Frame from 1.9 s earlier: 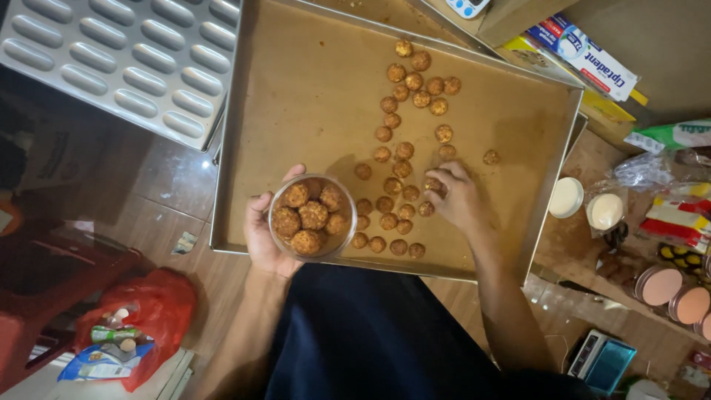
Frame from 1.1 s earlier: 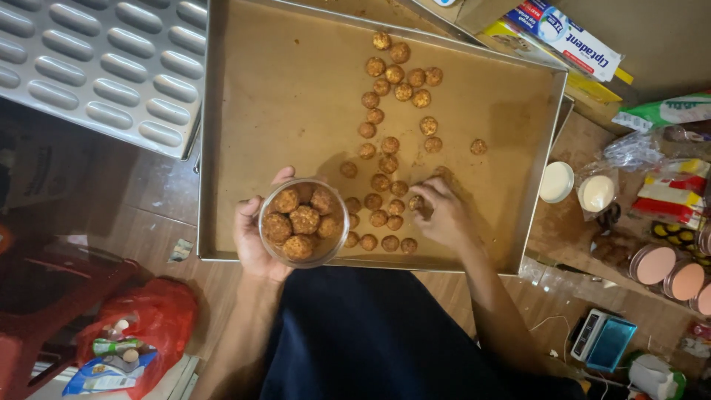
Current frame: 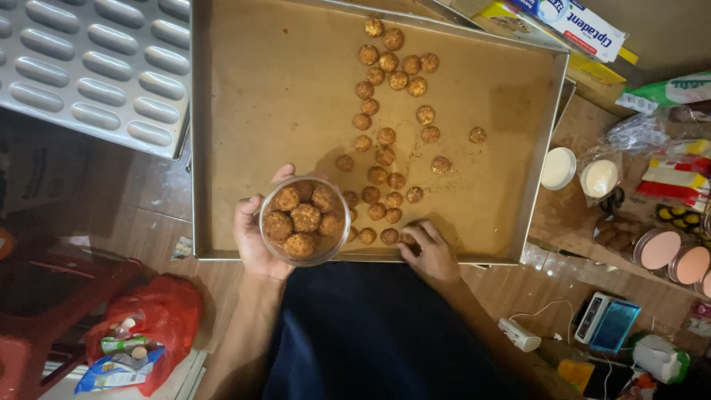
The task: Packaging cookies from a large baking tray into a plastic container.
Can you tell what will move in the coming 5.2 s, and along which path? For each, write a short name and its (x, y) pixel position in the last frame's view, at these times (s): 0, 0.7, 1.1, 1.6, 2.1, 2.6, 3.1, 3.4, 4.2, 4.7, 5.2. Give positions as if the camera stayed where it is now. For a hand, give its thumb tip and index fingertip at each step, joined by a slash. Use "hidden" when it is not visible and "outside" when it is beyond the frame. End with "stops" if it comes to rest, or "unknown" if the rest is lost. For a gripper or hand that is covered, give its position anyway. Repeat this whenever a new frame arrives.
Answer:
clear plastic cookie jar: (304, 220) (326, 221) (334, 223) (335, 225) (334, 225) (316, 225) (290, 218) (298, 216) (305, 220) stops
round golden-brown cookie: (408, 237) (451, 208) (352, 243) (347, 247) (345, 249) (336, 238) (313, 230) (320, 228) (326, 232) stops
left hand: (254, 196)/(290, 168) (268, 194)/(303, 166) (278, 195)/(314, 168) (284, 198)/(321, 172) (281, 198)/(318, 172) (262, 199)/(299, 170) (237, 199)/(273, 167) (245, 196)/(280, 166) (250, 198)/(286, 169) (252, 197)/(287, 167) (254, 197)/(291, 168)
right hand: (399, 247)/(405, 231) (449, 217)/(459, 193) (348, 260)/(359, 231) (349, 259)/(358, 239) (352, 259)/(359, 244) (450, 164)/(456, 145) (397, 223)/(396, 218) (383, 244)/(387, 231) stops

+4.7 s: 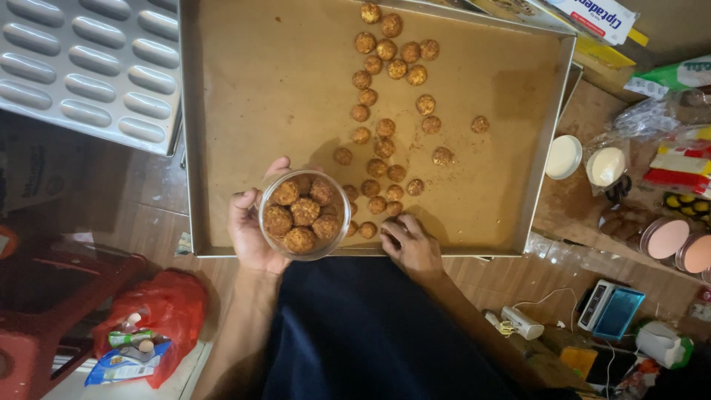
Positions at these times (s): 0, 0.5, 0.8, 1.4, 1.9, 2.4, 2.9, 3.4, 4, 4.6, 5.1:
clear plastic cookie jar: (304, 214) (307, 215) (308, 215) (309, 215) (311, 213) (321, 217) (345, 222) (346, 224) (349, 225) (349, 225) (343, 223)
round golden-brown cookie: (325, 227) (328, 228) (328, 228) (329, 228) (331, 227) (341, 232) (363, 245) (369, 243) (371, 246) (371, 246) (362, 244)
round golden-brown cookie: (388, 230) (390, 229) (390, 229) (391, 229) (397, 228) (454, 209) (376, 230) (371, 222) (376, 228) (377, 231) (371, 222)
left hand: (248, 191)/(284, 161) (251, 191)/(288, 162) (251, 192)/(288, 163) (253, 191)/(289, 163) (256, 191)/(292, 163) (265, 189)/(301, 160) (291, 192)/(327, 165) (296, 191)/(332, 166) (300, 193)/(335, 167) (302, 192)/(338, 167) (294, 194)/(331, 168)
right hand: (381, 238)/(384, 225) (383, 237)/(385, 225) (383, 237)/(385, 225) (383, 238)/(386, 227) (391, 237)/(395, 224) (448, 216)/(452, 199) (370, 244)/(379, 207) (376, 233)/(371, 202) (379, 240)/(373, 209) (391, 229)/(374, 203) (412, 210)/(384, 193)

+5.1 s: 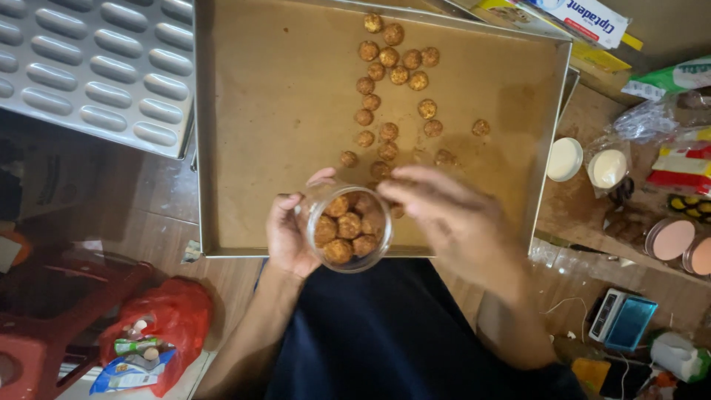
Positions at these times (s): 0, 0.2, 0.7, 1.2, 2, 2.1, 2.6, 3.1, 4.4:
clear plastic cookie jar: (345, 226) (318, 220) (288, 214) (312, 217) (336, 222) stops
round golden-brown cookie: (364, 246) (338, 236) (312, 228) (331, 233) hidden hidden hidden hidden hidden
round golden-brown cookie: (373, 222) (343, 212) (313, 202) (336, 208) hidden hidden hidden hidden hidden
round golden-brown cookie: (400, 176) (400, 176) (399, 173) (419, 157) (346, 207) stops
left hand: (298, 197)/(333, 172) (269, 196)/(304, 170) (236, 194)/(272, 163) (257, 195)/(291, 166) (284, 196)/(317, 169) (285, 196)/(319, 171) (286, 196)/(320, 171) (288, 196)/(323, 172) (292, 197)/(326, 172)
right hand: (412, 211)/(385, 193) (464, 159)/(457, 139) (393, 182)/(400, 164) (415, 165)/(419, 144) (343, 223)/(344, 196) stops

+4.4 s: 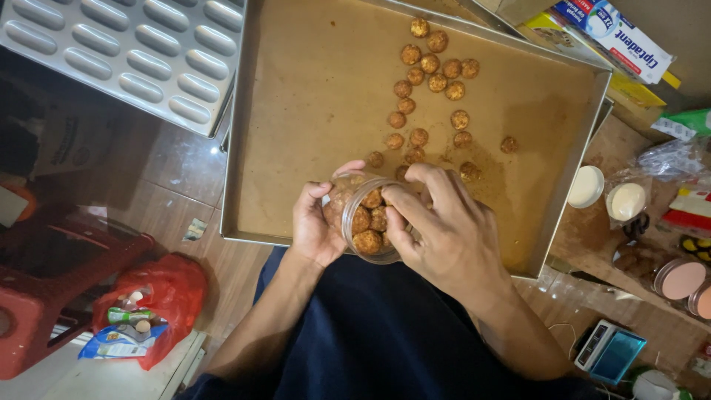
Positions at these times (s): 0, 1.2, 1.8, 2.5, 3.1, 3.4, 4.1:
clear plastic cookie jar: (370, 217) (370, 217) (381, 169) (447, 47) (452, 53) (432, 77) (377, 228)
round golden-brown cookie: hidden hidden (399, 197) hidden hidden hidden (388, 254)
round golden-brown cookie: hidden hidden (411, 169) hidden hidden hidden (405, 235)
round golden-brown cookie: (391, 194) hidden (394, 141) hidden hidden hidden (397, 207)
left hand: (327, 184)/(362, 163) (329, 185)/(365, 167) (320, 150)/(370, 135) (361, 44)/(455, 39) (373, 42)/(460, 45) (365, 55)/(440, 56) (345, 178)/(391, 168)
right hand: (391, 213)/(388, 189) (392, 217)/(388, 191) (429, 200)/(423, 148) (701, 46)/outside outside (675, 117)/(457, 77) (449, 165)/(442, 142)

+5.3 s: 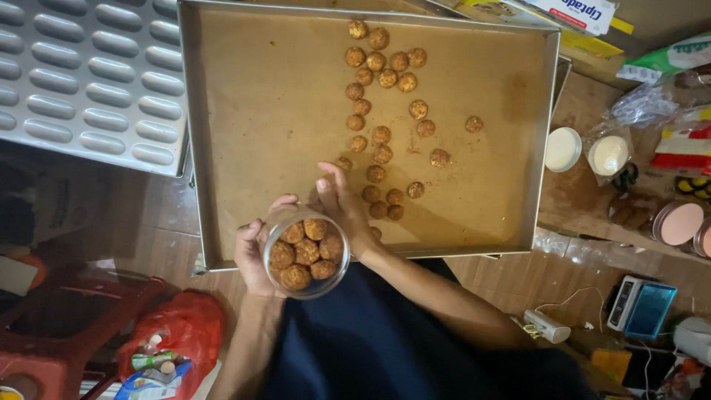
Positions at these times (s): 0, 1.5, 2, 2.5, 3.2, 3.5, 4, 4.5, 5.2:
clear plastic cookie jar: (306, 252) (282, 230) (300, 224) (304, 223) (316, 216) (324, 218) (330, 223) (337, 223) (318, 224)
round golden-brown cookie: (323, 269) (302, 247) (319, 244) (322, 244) (333, 238) (342, 239) hidden hidden (335, 244)
round golden-brown cookie: (331, 248) (309, 223) (328, 220) (332, 219) (342, 215) hidden hidden hidden (344, 220)
round golden-brown cookie: (315, 228) (291, 201) (312, 195) (316, 195) (326, 190) (337, 189) hidden hidden (331, 195)
round golden-brown cookie: (425, 128) (414, 122) (409, 123) (415, 121) (402, 119) (307, 209) (269, 221) (281, 220) (285, 211)
left hand: (255, 223)/(293, 199) (226, 203)/(267, 177) (249, 194)/(294, 172) (255, 193)/(299, 173) (262, 191)/(308, 171) (270, 190)/(317, 169) (275, 190)/(319, 169) (282, 191)/(325, 170) (264, 192)/(312, 170)
right hand: (319, 182)/(317, 168) (417, 133)/(433, 114) (409, 135)/(423, 115) (410, 127)/(425, 112) (404, 136)/(414, 109) (348, 211)/(350, 173) (312, 234)/(315, 193) (322, 230)/(322, 192) (404, 151)/(409, 131)

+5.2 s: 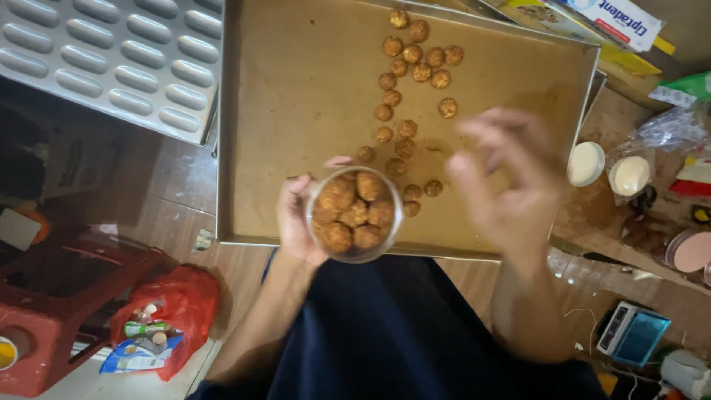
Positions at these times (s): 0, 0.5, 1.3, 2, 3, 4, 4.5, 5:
clear plastic cookie jar: (353, 213) (303, 204) (318, 203) (323, 203) (345, 203) (353, 210) (351, 207) (323, 207)
round golden-brown cookie: (368, 236) (323, 224) (336, 223) (340, 224) (359, 225) (369, 233) (367, 230) (340, 228)
round golden-brown cookie: (380, 213) (332, 199) (346, 199) (350, 199) (371, 203) hidden hidden (351, 206)
round golden-brown cookie: (370, 187) (315, 174) (330, 174) (335, 176) (360, 177) hidden hidden hidden
round golden-brown cookie: (337, 196) (281, 186) (296, 186) (302, 186) (328, 185) (340, 190) (337, 188) (302, 188)
round golden-brown cookie: (448, 108) (448, 108) (447, 107) (446, 110) (412, 162) (357, 184) (358, 181) (337, 182)
left hand: (307, 176)/(353, 161) (256, 176)/(300, 154) (270, 171)/(312, 154) (274, 172)/(318, 155) (294, 169)/(337, 155) (307, 174)/(352, 160) (306, 174)/(355, 164) (278, 179)/(321, 161)
right hand: (455, 151)/(464, 132) (452, 118)/(460, 95) (441, 118)/(444, 99) (441, 120)/(445, 101) (422, 176)/(433, 148) (369, 204)/(377, 192) (370, 207)/(377, 190) (519, 120)/(522, 110)

